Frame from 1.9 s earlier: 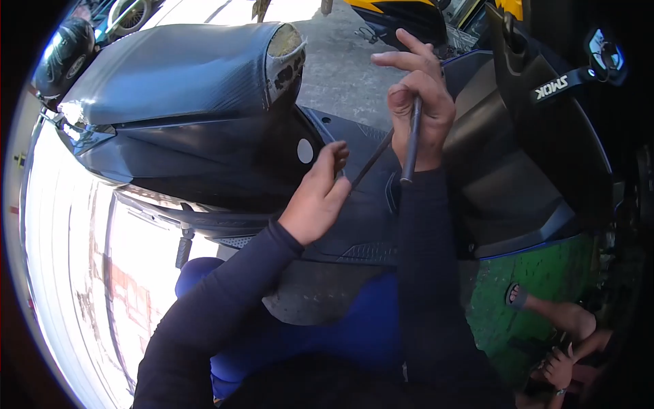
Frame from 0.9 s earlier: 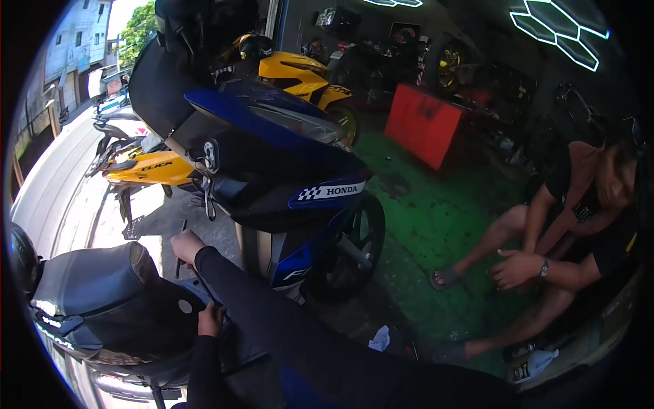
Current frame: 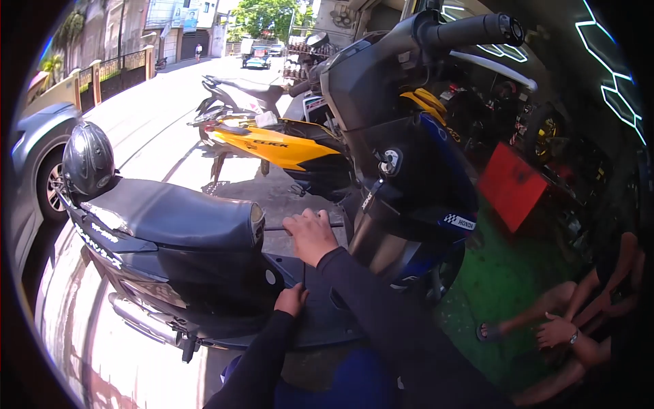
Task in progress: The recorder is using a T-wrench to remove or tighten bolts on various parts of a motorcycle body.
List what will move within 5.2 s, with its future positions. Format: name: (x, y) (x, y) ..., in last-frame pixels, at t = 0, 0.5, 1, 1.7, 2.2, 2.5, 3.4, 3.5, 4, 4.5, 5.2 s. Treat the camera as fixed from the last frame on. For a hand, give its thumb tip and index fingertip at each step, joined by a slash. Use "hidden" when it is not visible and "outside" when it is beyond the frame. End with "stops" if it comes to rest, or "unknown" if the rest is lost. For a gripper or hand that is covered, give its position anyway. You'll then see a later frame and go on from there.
metal T-handle socket wrench: (305, 262) (305, 251) (313, 237) (314, 250) (301, 237) (307, 244) (308, 245) (311, 235) (304, 234) (315, 256) (444, 315)
right hand: (297, 236)/(293, 229) (290, 229)/(295, 230) (319, 218)/(299, 216) (308, 216)/(310, 218) (291, 211)/(293, 202) (317, 206)/(302, 209) (308, 226)/(303, 226) (309, 226)/(303, 227) (303, 232)/(300, 231) (317, 246)/(315, 234) (479, 335)/(469, 322)

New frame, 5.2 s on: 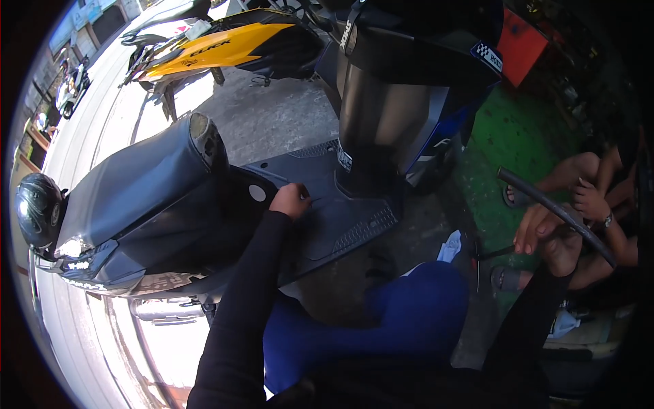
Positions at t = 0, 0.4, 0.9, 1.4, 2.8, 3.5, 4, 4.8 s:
metal T-handle socket wrench: (526, 243) (498, 262) (465, 289) (463, 284) (460, 272) stops
red and black handled screwdriver: (473, 261) (473, 261) (473, 261) (473, 261) (473, 261) (473, 261) (474, 261) (453, 278)
small metal bolt: (305, 196) hidden hidden hidden (363, 203) hidden hidden (379, 200)
left hand: (303, 198)/(302, 198) (299, 206)/(291, 201) (293, 208)/(286, 199) (293, 207)/(289, 206) (362, 215)/(356, 213) (367, 211)/(364, 204) (364, 214)/(359, 200) (395, 234)/(395, 228)
right hand: (552, 252)/(537, 230) (489, 265)/(483, 260) (450, 294)/(447, 290) (456, 286)/(456, 286) (441, 299)/(451, 299) (446, 298)/(458, 295) (469, 271)/(477, 270) (448, 285)/(453, 278)

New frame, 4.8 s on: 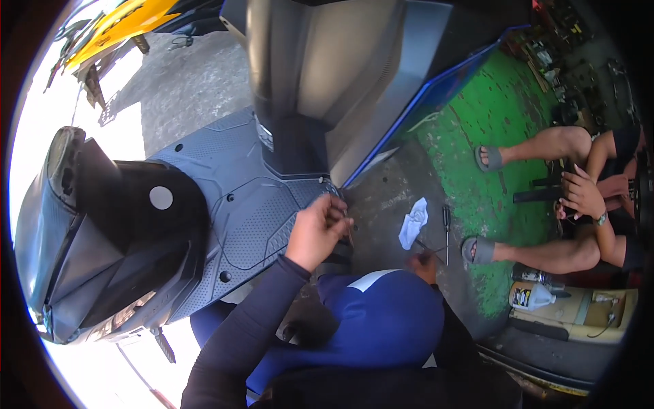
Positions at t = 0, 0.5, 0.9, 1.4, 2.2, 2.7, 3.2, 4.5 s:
red and black handled screwdriver: (420, 260) (369, 250) (448, 237) (406, 223) (248, 173) (245, 174) (243, 148) (237, 142)
left hand: (345, 224)/(344, 216) (352, 249)/(351, 239) (286, 300)/(288, 283) (225, 278)/(223, 253) (255, 277)/(232, 250) (255, 279)/(232, 252) (255, 273)/(227, 246) (244, 195)/(232, 189)
right hand: (414, 261)/(419, 254) (367, 255)/(365, 255) (440, 240)/(443, 242) (428, 241)/(414, 229) (249, 177)/(244, 174) (237, 176)/(238, 169) (211, 139)/(225, 126) (212, 136)/(217, 131)

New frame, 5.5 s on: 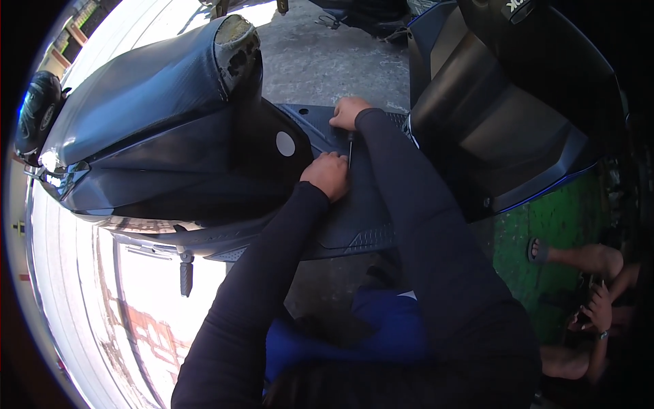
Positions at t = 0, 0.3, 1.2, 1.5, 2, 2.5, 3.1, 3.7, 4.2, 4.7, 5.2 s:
red and black handled screwdriver: (350, 141) (351, 138) (340, 168) (349, 163) (361, 143) (354, 139) (362, 155) (361, 151) (366, 144) (346, 137) (355, 156)
left hand: (344, 174)/(338, 169) (347, 188)/(341, 177) (330, 185)/(334, 175) (275, 151)/(289, 130) outside outside outside (191, 1)/(185, 11) outside (216, 3)/outside (218, 6)/outside
right hand: (336, 121)/(341, 120) (338, 121)/(341, 119) (356, 178)/(361, 173) (353, 152)/(358, 148) (360, 133)/(368, 129) (341, 126)/(347, 120) (353, 141)/(367, 130) (352, 139)/(363, 126) (358, 132)/(372, 121) (340, 156)/(361, 153) (364, 172)/(366, 167)

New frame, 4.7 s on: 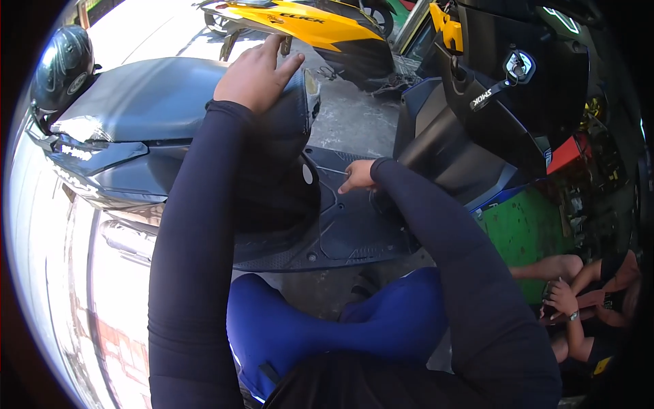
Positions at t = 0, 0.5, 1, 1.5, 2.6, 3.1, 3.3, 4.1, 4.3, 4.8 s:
red and black handled screwdriver: (345, 175) (354, 189) (478, 270) (450, 311) (438, 290) (414, 264) (398, 257) (380, 255) (369, 246) (347, 236)
black plastic battery cover: (354, 231) (354, 231) (427, 256) (434, 290) (431, 246) stops
left hand: (300, 56)/(280, 41) (298, 58)/(278, 39) (293, 60)/(274, 39) (279, 58)/(267, 40) (292, 56)/(279, 39) (267, 61)/(270, 52) (260, 62)/(263, 52) (272, 68)/(266, 48) (281, 70)/(272, 48) (299, 77)/(285, 50)
right hand: (341, 188)/(355, 188) (361, 202)/(361, 198) (465, 275)/(464, 263) (447, 307)/(447, 305) (432, 300)/(437, 289) (430, 273)/(422, 260) (409, 266)/(401, 255) (392, 263)/(389, 258) (382, 258)/(381, 257) (356, 230)/(356, 230)

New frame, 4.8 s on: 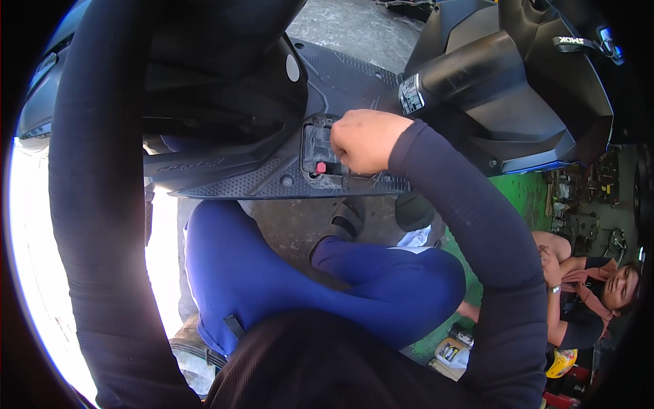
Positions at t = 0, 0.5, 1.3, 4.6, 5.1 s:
red and black handled screwdriver: (338, 158) (369, 190) (346, 163) hidden (385, 175)
right hand: (353, 153)/(352, 151) (383, 204)/(377, 194) (365, 161)/(361, 156) (320, 177)/(326, 177) (397, 181)/(400, 178)

